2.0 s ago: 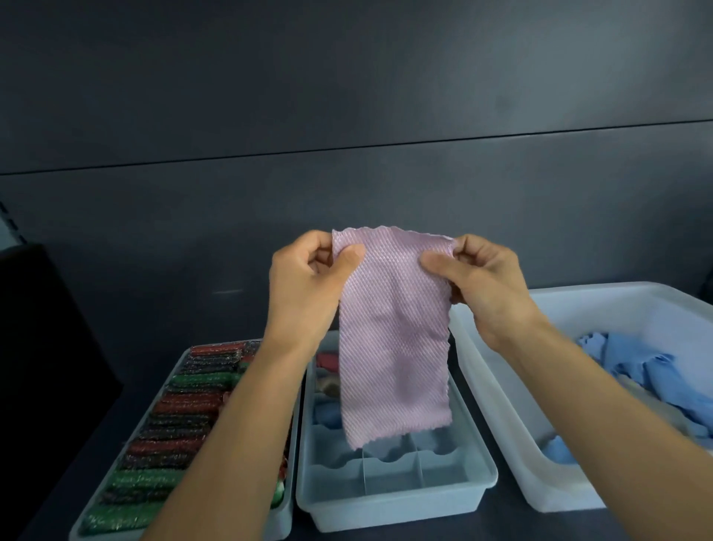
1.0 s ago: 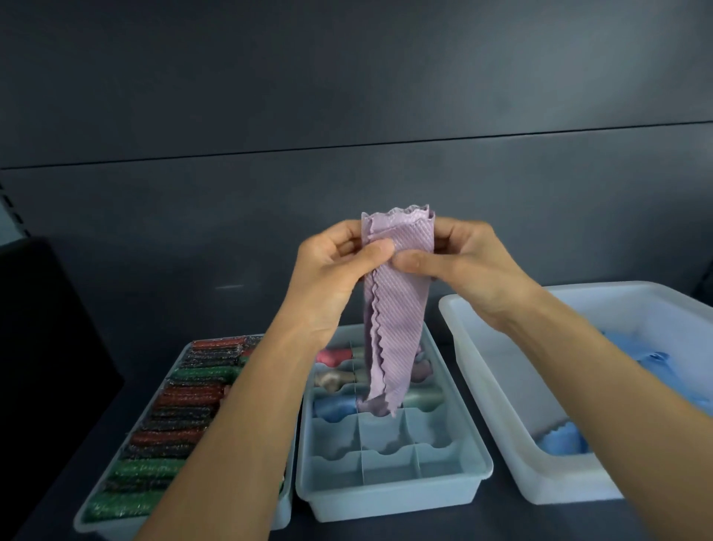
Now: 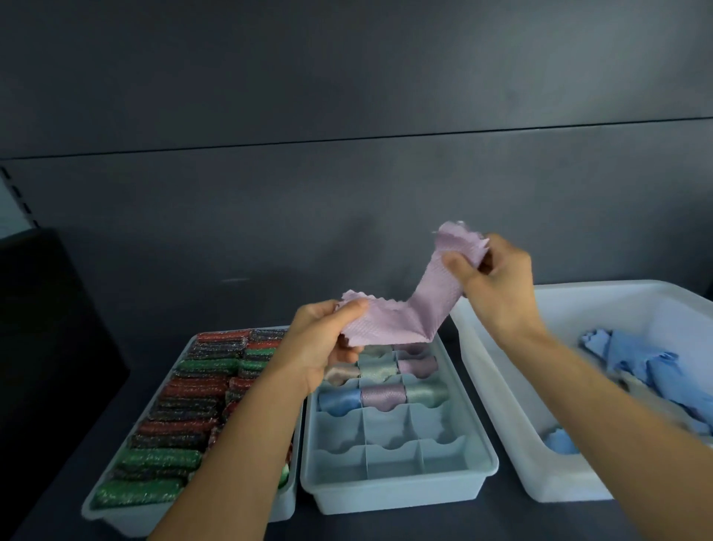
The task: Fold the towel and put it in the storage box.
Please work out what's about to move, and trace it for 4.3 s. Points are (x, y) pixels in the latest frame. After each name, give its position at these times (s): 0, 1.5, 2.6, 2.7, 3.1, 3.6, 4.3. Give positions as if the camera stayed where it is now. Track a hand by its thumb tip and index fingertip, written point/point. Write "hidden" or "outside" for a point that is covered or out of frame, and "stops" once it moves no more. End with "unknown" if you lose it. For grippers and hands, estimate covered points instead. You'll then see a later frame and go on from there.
pink textured towel: (418, 310) (392, 304) (343, 365) (336, 378) (329, 412) (324, 435) (343, 436)
left hand: (369, 305)/(368, 320) (383, 284)/(392, 280) (323, 350)/(343, 356) (326, 357)/(338, 372) (335, 413)/(338, 388) (318, 413)/(329, 384) (510, 384)/(500, 358)
right hand: (450, 257)/(463, 266) (405, 291)/(395, 284) (376, 346)/(352, 351) (356, 357)/(344, 365) (346, 426)/(347, 408) (340, 424)/(335, 417) (539, 380)/(526, 370)

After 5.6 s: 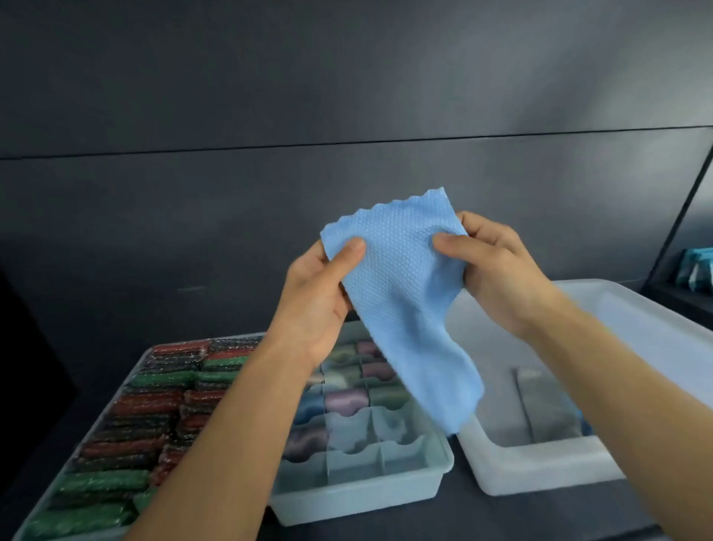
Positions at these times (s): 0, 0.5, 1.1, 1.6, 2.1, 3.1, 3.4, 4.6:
blue textured towel: (407, 299) (314, 323) (360, 299) (354, 321) (342, 351) (363, 291) (365, 306) (335, 299)
left hand: (361, 246)/(374, 236) (326, 221)/(344, 222) (310, 227)/(309, 219) (339, 254)/(350, 250) (315, 248)/(330, 259) (358, 291)/(358, 277) (345, 314)/(362, 335) (291, 272)/(338, 303)
right hand: (436, 243)/(433, 242) (365, 273)/(373, 265) (382, 221)/(390, 229) (401, 220)/(393, 212) (383, 257)/(393, 267) (362, 205)/(374, 200) (397, 208)/(403, 211) (319, 320)/(322, 303)

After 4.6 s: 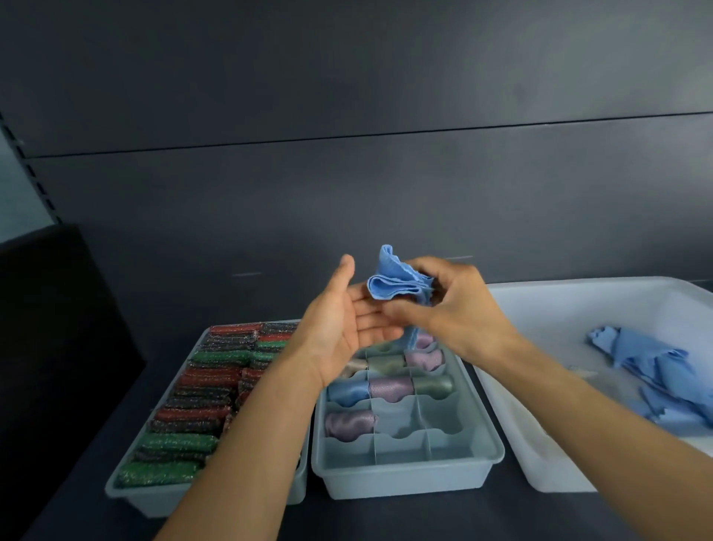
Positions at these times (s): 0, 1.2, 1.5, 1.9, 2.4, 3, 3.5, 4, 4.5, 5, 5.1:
blue textured towel: (400, 284) (400, 328) (395, 323) (392, 340) (393, 390) (391, 414) (393, 419) (386, 422) (393, 422) (401, 422) (401, 422)
grey textured towel: (596, 382) (596, 382) (596, 382) (596, 382) (596, 382) (596, 382) (596, 382) (596, 382) (596, 382) (626, 403) (617, 384)
left hand: (356, 257)/(400, 288) (367, 286)/(386, 287) (384, 307)/(395, 309) (375, 338)/(384, 321) (380, 402)/(380, 385) (373, 420)/(369, 405) (358, 424)/(367, 416) (361, 428)/(358, 426) (530, 360)/(527, 346) (540, 366)/(543, 359) (539, 360)/(542, 348)
right hand: (383, 304)/(387, 288) (414, 303)/(397, 303) (420, 296)/(392, 285) (401, 339)/(385, 322) (406, 392)/(397, 377) (404, 404)/(393, 393) (403, 416)/(397, 404) (394, 430)/(389, 418) (574, 342)/(569, 333) (602, 387)/(610, 380) (579, 353)/(600, 349)

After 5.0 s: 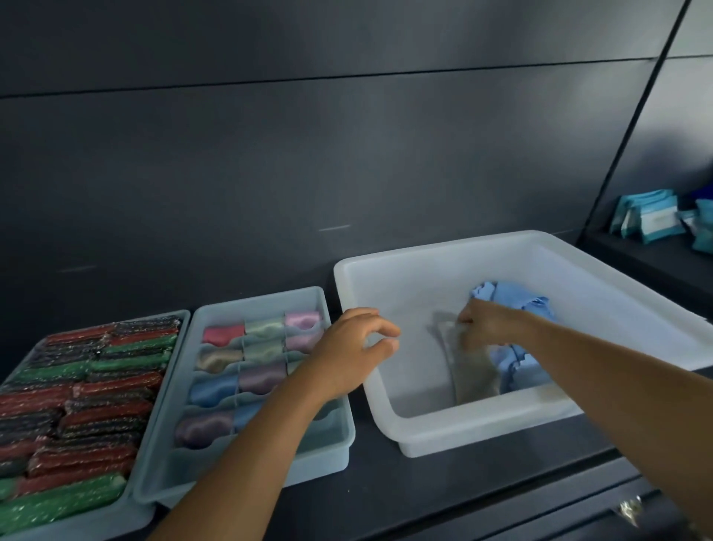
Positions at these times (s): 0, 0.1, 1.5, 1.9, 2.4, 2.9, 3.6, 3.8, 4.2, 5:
grey textured towel: (471, 363) (453, 350) (121, 299) (75, 300) (129, 267) (174, 276) (165, 307) (187, 306) (217, 290) (204, 332)
left hand: (394, 338)/(402, 330) (392, 332)/(399, 319) (83, 145)/(168, 177) (91, 136)/(92, 183) outside/(133, 142) (179, 256)/(242, 297) (190, 262)/(219, 307) (199, 273)/(222, 320) (219, 352)/(241, 365) (144, 291)/(239, 319)
right hand: (468, 345)/(472, 338) (443, 317)/(457, 312) (160, 192)/(176, 203) (127, 225)/(157, 223) (93, 191)/(111, 166) (214, 147)/(195, 156) (203, 149)/(186, 196) (196, 222)/(211, 218) (238, 174)/(232, 184) (218, 335)/(197, 319)

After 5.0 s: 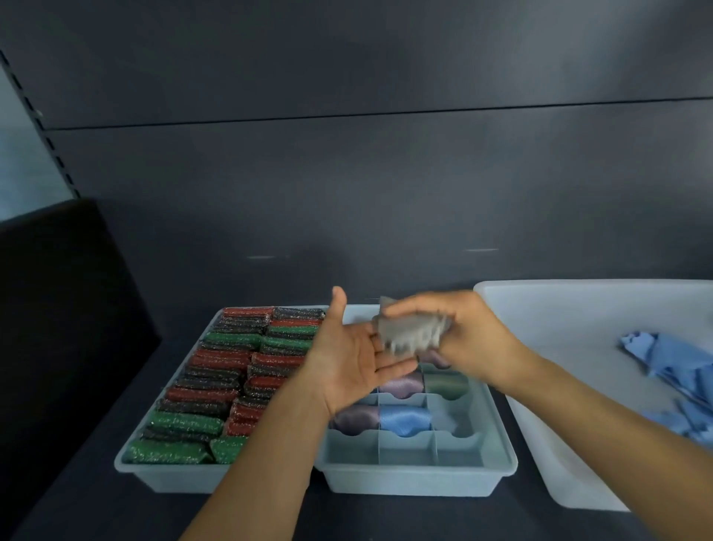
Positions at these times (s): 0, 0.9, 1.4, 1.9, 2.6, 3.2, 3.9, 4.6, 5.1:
grey textured towel: (412, 330) (417, 289) (400, 302) (403, 323) (434, 330) (455, 394) (466, 419) stops
smooth light blue towel: (682, 424) (682, 424) (682, 424) (682, 424) (682, 424) (682, 424) (682, 424) outside outside
left hand: (342, 284)/(413, 324) (410, 320)/(382, 309) (393, 275)/(393, 290) (393, 298)/(409, 316) (402, 314)/(428, 322) (457, 417)/(455, 399) (465, 409)/(466, 396) (576, 383)/(568, 367) (666, 279)/(612, 233)
right hand: (404, 335)/(389, 317) (419, 252)/(410, 266) (404, 280)/(389, 278) (436, 301)/(392, 299) (457, 309)/(433, 316) (466, 395)/(448, 360) (556, 350)/(545, 341) (660, 418)/(682, 411) (592, 243)/(633, 244)

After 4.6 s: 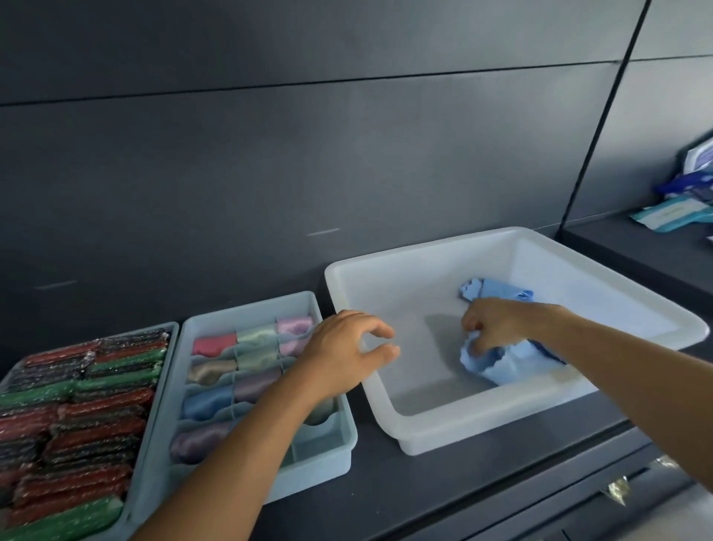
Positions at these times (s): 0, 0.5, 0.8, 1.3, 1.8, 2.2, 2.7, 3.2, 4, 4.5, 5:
smooth light blue towel: (505, 358) (340, 284) (237, 254) hidden outside outside hidden hidden hidden hidden hidden
left hand: (397, 345)/(394, 331) (417, 242)/(389, 204) (286, 216)/(307, 202) (262, 193)/(252, 187) (63, 174)/(45, 237) (157, 242)/(150, 274) (189, 251)/(200, 253) (124, 248)/(154, 253) (156, 240)/(146, 245) (109, 235)/(121, 246) (138, 245)/(128, 258)
right hand: (473, 353)/(486, 343) (372, 216)/(398, 213) (296, 150)/(314, 156) (196, 169)/(230, 154) (307, 257)/(321, 265) (253, 242)/(275, 251) (198, 286)/(156, 274) (214, 251)/(220, 271) (176, 233)/(181, 246) (183, 226)/(208, 239) (191, 225)/(225, 248)

